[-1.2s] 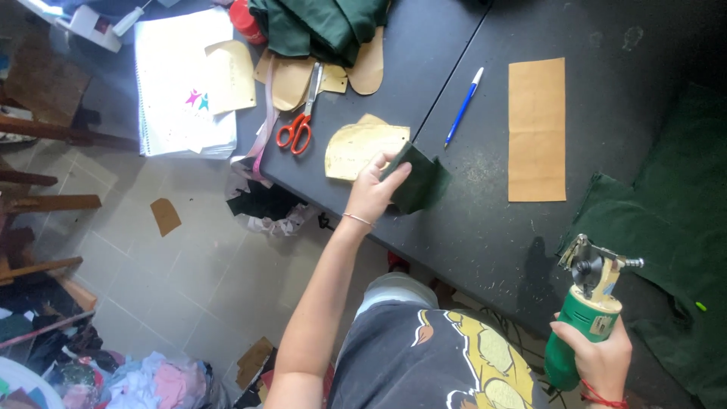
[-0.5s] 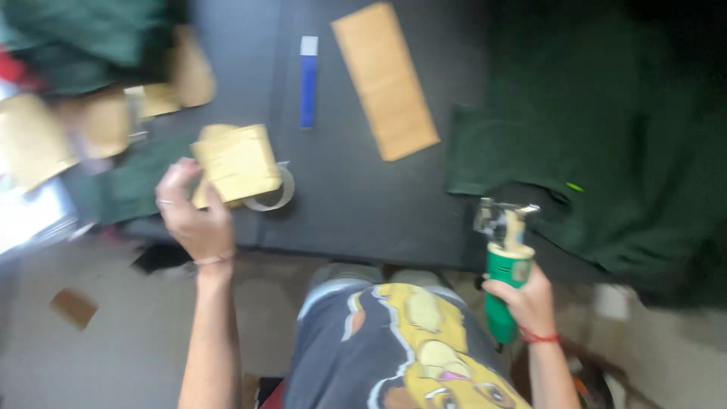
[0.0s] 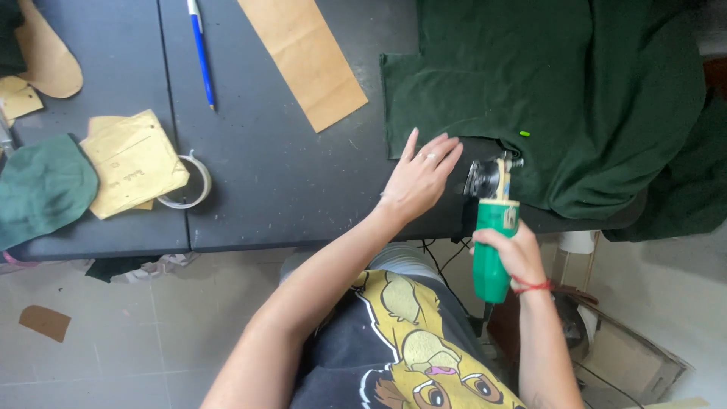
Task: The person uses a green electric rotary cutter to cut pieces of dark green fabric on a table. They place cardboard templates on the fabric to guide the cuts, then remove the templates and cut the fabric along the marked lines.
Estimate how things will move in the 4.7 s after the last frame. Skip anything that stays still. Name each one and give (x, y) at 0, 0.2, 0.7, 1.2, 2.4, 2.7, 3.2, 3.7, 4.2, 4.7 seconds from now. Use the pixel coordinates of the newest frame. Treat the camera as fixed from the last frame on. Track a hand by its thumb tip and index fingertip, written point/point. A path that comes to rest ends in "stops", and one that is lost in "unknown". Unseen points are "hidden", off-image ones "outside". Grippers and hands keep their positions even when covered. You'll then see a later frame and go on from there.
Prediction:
green electric rotary cutter: (495, 229) (511, 202) (516, 155) (544, 115) (487, 56) (474, 54) (487, 73) (468, 67) (474, 84) (481, 155)
small dark green fabric piece: (426, 105) (426, 105) (423, 103) (429, 100) (420, 109) (417, 112) (411, 126) (412, 130) (402, 145) (379, 133)
left hand: (443, 175)/(461, 147) (466, 159)/(480, 131) (470, 152)/(475, 135) (467, 154)/(474, 136) (454, 163)/(468, 144) (449, 170)/(465, 152) (436, 184)/(448, 174) (437, 186)/(449, 178) (403, 188)/(409, 195) (403, 153)/(401, 153)
right hand: (461, 238)/(478, 228) (481, 210)/(498, 198) (484, 164)/(500, 153) (532, 136)/(532, 109) (504, 84)/(484, 52) (491, 83)/(469, 47) (509, 97)/(483, 67) (490, 94)/(466, 62) (498, 111)/(468, 74) (470, 184)/(478, 153)

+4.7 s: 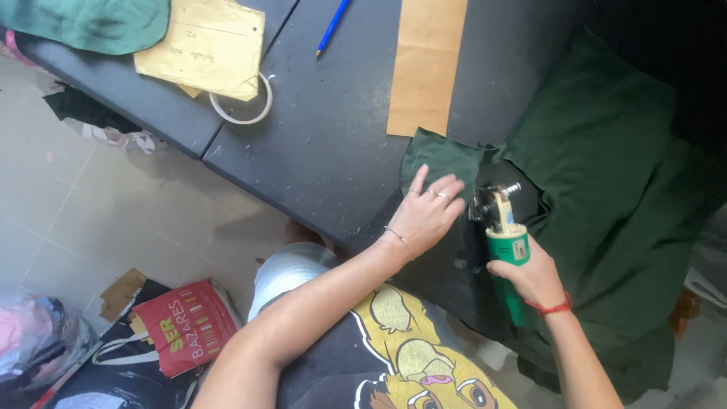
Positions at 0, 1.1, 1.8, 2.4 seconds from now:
green electric rotary cutter: (508, 248) (523, 193) (517, 161) (494, 140)
small dark green fabric piece: (441, 173) (437, 188) (435, 179) (435, 177)
left hand: (456, 206)/(454, 205) (435, 164)/(419, 113) (437, 208)/(459, 192) (440, 209)/(459, 192)
right hand: (485, 266)/(504, 245) (518, 220)/(518, 185) (520, 194)/(515, 153) (508, 172)/(498, 136)

